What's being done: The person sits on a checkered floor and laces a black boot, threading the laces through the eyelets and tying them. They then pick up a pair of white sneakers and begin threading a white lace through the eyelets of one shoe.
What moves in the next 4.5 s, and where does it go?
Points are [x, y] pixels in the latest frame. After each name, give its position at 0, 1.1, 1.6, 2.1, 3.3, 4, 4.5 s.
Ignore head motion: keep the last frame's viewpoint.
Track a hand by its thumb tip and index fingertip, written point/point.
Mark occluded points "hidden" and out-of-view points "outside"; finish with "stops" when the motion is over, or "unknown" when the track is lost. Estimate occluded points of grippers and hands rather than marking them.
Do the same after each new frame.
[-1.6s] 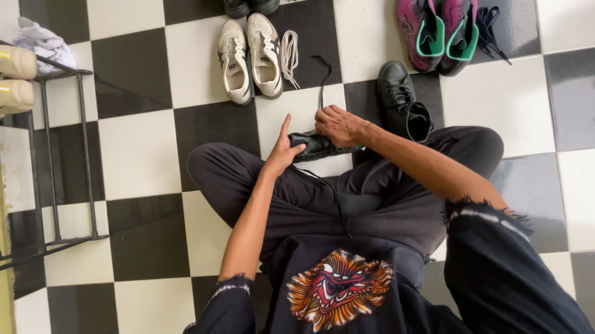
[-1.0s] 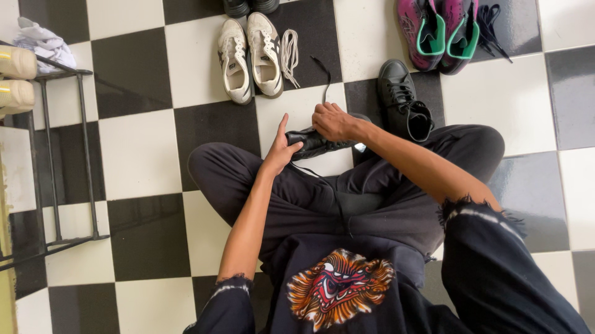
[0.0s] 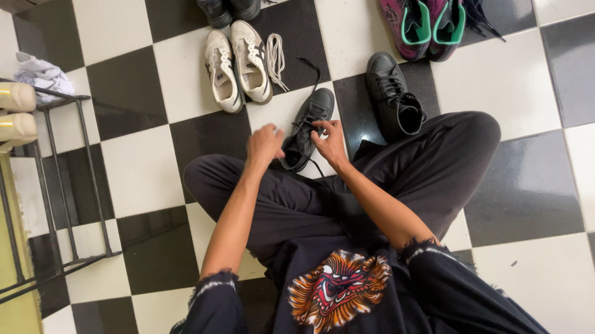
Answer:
left hand: [281, 132]/[275, 131] [298, 124]/[297, 121] [296, 123]/[294, 121] [297, 126]/[297, 123] [299, 125]/[298, 121] [301, 133]/[300, 126] [300, 124]/[299, 122]

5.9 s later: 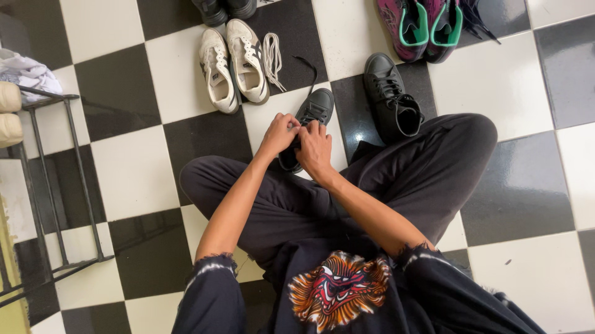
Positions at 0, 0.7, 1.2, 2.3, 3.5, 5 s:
black high-top boot: [307, 125] [313, 132] [312, 131] [301, 152] [305, 153] [303, 137]
black shoelace: [307, 117] [316, 127] [316, 129] [294, 147] [300, 141] [308, 137]
left hand: [299, 128]/[296, 125] [305, 131]/[305, 147] [300, 132]/[292, 140] [279, 147]/[275, 140] [285, 150]/[280, 139] [284, 139]/[283, 138]
right hand: [299, 150]/[300, 132] [295, 149]/[301, 146] [308, 174]/[289, 159] [296, 147]/[288, 143] [295, 137]/[305, 131] [312, 139]/[313, 140]

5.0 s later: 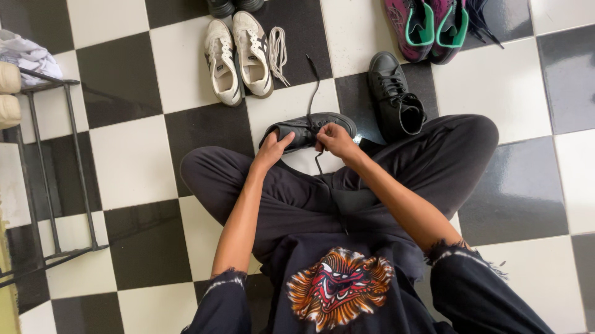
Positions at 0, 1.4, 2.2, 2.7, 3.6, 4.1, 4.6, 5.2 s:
black high-top boot: [311, 133] [313, 140] [313, 142] [312, 143] [315, 131] [313, 144] [317, 147] [324, 142]
black shoelace: [315, 133] [318, 114] [320, 116] [306, 111] [315, 107] hidden hidden [317, 128]
left hand: [292, 133]/[290, 133] [296, 136]/[293, 137] [295, 136]/[293, 137] [290, 134]/[291, 135] [283, 120]/[285, 127] [278, 129]/[281, 133] [283, 129]/[283, 131] [291, 121]/[293, 125]
right hand: [319, 134]/[321, 136] [327, 122]/[321, 115] [337, 92]/[334, 87] [296, 26]/outside [334, 67]/[327, 76] unknown

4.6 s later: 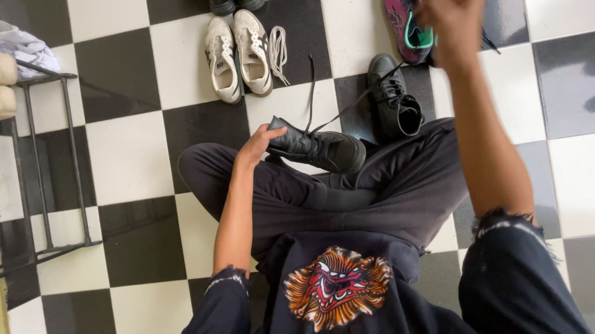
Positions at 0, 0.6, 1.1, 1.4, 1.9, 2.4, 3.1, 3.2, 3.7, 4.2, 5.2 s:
black high-top boot: [316, 147] [324, 141] [324, 139] [326, 140] [328, 141] [330, 146] [332, 147] [332, 147] [334, 148] [333, 147] [316, 108]
black shoelace: hidden [317, 127] [319, 123] [318, 125] [318, 125] [320, 129] [322, 131] [322, 131] [324, 133] [324, 132] [316, 109]
left hand: [283, 127]/[283, 129] [291, 119]/[294, 123] [291, 118]/[293, 120] [293, 119]/[294, 121] [295, 121]/[296, 122] [298, 125]/[301, 130] [301, 126]/[300, 133] [300, 126]/[299, 134] [303, 128]/[302, 134] [303, 127]/[301, 133] [304, 135]/[307, 128]

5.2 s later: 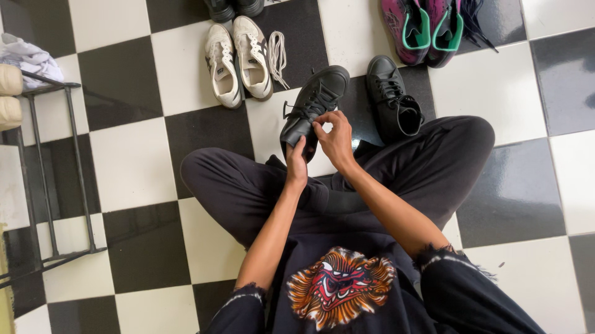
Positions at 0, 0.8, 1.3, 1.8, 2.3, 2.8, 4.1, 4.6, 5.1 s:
black high-top boot: [313, 109] [294, 108] [290, 105] [295, 107] [299, 111] [305, 116] [301, 122] [300, 121] [307, 124]
black shoelace: [313, 109] [317, 127] [345, 119] [335, 127] [304, 115] [303, 115] [327, 123] [337, 124] [321, 119]
left hand: [302, 137]/[305, 129] [289, 134]/[286, 127] [287, 130]/[283, 124] [296, 135]/[291, 127] [296, 135]/[292, 128] [291, 136]/[296, 129] [271, 126]/[285, 123] [270, 126]/[284, 123] [280, 127]/[293, 125]
right hand: [315, 124]/[318, 122] [364, 147]/[367, 145] [493, 140]/[499, 139] [486, 147]/[490, 146] [329, 117]/[332, 109] [305, 123]/[311, 120] [397, 137]/[397, 140] [445, 146]/[438, 146] [352, 121]/[349, 120]

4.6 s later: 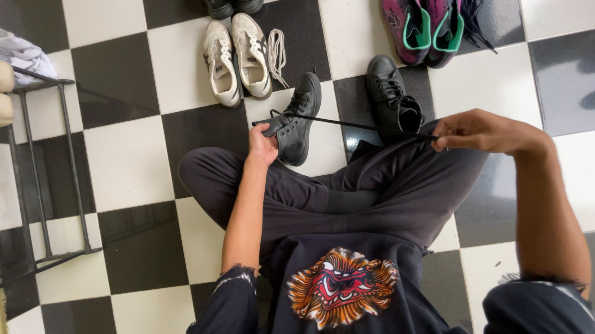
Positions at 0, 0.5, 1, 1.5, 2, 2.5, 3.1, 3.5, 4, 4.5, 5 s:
black high-top boot: [297, 120] [304, 122] [305, 121] stops
black shoelace: [335, 122] [319, 118] [312, 114] [312, 113] [314, 112] [316, 114] [314, 112] stops
left hand: [267, 123]/[281, 121] [277, 125]/[291, 123] [279, 125]/[292, 125] [280, 125]/[293, 125] [283, 126]/[297, 126] [296, 134]/[303, 131] [296, 134]/[303, 129] [297, 134]/[303, 131] [297, 133]/[306, 131] [303, 134]/[305, 132] [308, 135]/[310, 130]
right hand: [440, 144]/[434, 144] [349, 119]/[346, 119] [318, 124]/[317, 119] [317, 123]/[319, 120] [317, 128]/[318, 128] [321, 130]/[327, 129] [320, 130]/[325, 126] [319, 131]/[321, 134] [319, 127]/[323, 127] [318, 128]/[321, 136] [310, 128]/[319, 136]

